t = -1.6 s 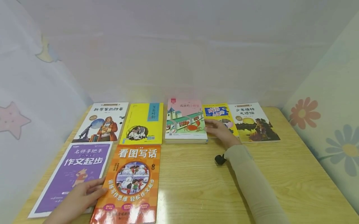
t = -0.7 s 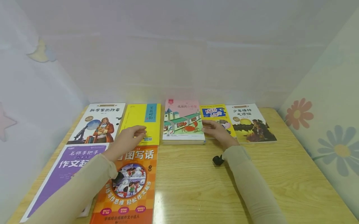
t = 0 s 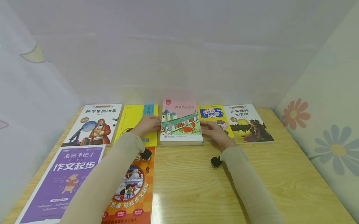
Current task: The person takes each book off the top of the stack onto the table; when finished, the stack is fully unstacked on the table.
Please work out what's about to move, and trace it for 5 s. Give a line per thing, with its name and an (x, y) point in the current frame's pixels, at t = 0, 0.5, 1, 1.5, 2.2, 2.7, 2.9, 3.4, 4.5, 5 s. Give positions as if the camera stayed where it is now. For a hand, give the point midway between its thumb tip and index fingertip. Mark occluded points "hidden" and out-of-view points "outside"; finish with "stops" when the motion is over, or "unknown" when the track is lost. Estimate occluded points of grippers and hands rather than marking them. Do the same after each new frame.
pink book with crab cover: (181, 120) (181, 120) (181, 119) (182, 118) (180, 115) (182, 133) (181, 151) (184, 178) (181, 182) (181, 182)
left hand: (156, 119) (155, 117) (155, 115) (161, 112) (158, 109) (152, 133) (152, 149) (157, 176) (150, 176) (153, 146)

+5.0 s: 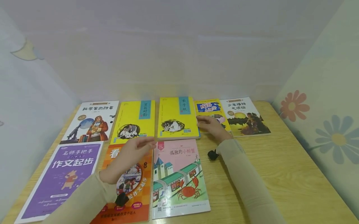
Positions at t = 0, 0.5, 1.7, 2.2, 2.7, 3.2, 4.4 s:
yellow book with teal title strip: (178, 117) (178, 117) (178, 114) (176, 114) (174, 114) (188, 106) (228, 157)
left hand: (150, 141) (153, 120) stops
right hand: (192, 121) (190, 120) (192, 121) (192, 120) (190, 117) (209, 111) (247, 159)

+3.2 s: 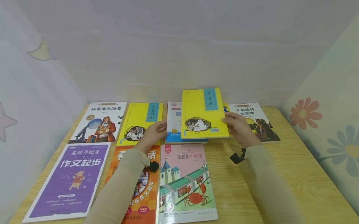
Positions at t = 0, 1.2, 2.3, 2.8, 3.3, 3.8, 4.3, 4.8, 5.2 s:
yellow book with teal title strip: (204, 113) (245, 167) (239, 168) (230, 173) stops
white and blue 400 composition book: (175, 121) (175, 121) (175, 121) (175, 121) (175, 121) (175, 121) (187, 120) (187, 119) (185, 119)
right hand: (218, 115) (257, 166) (249, 165) (247, 157) (216, 133) (202, 130) (202, 128) stops

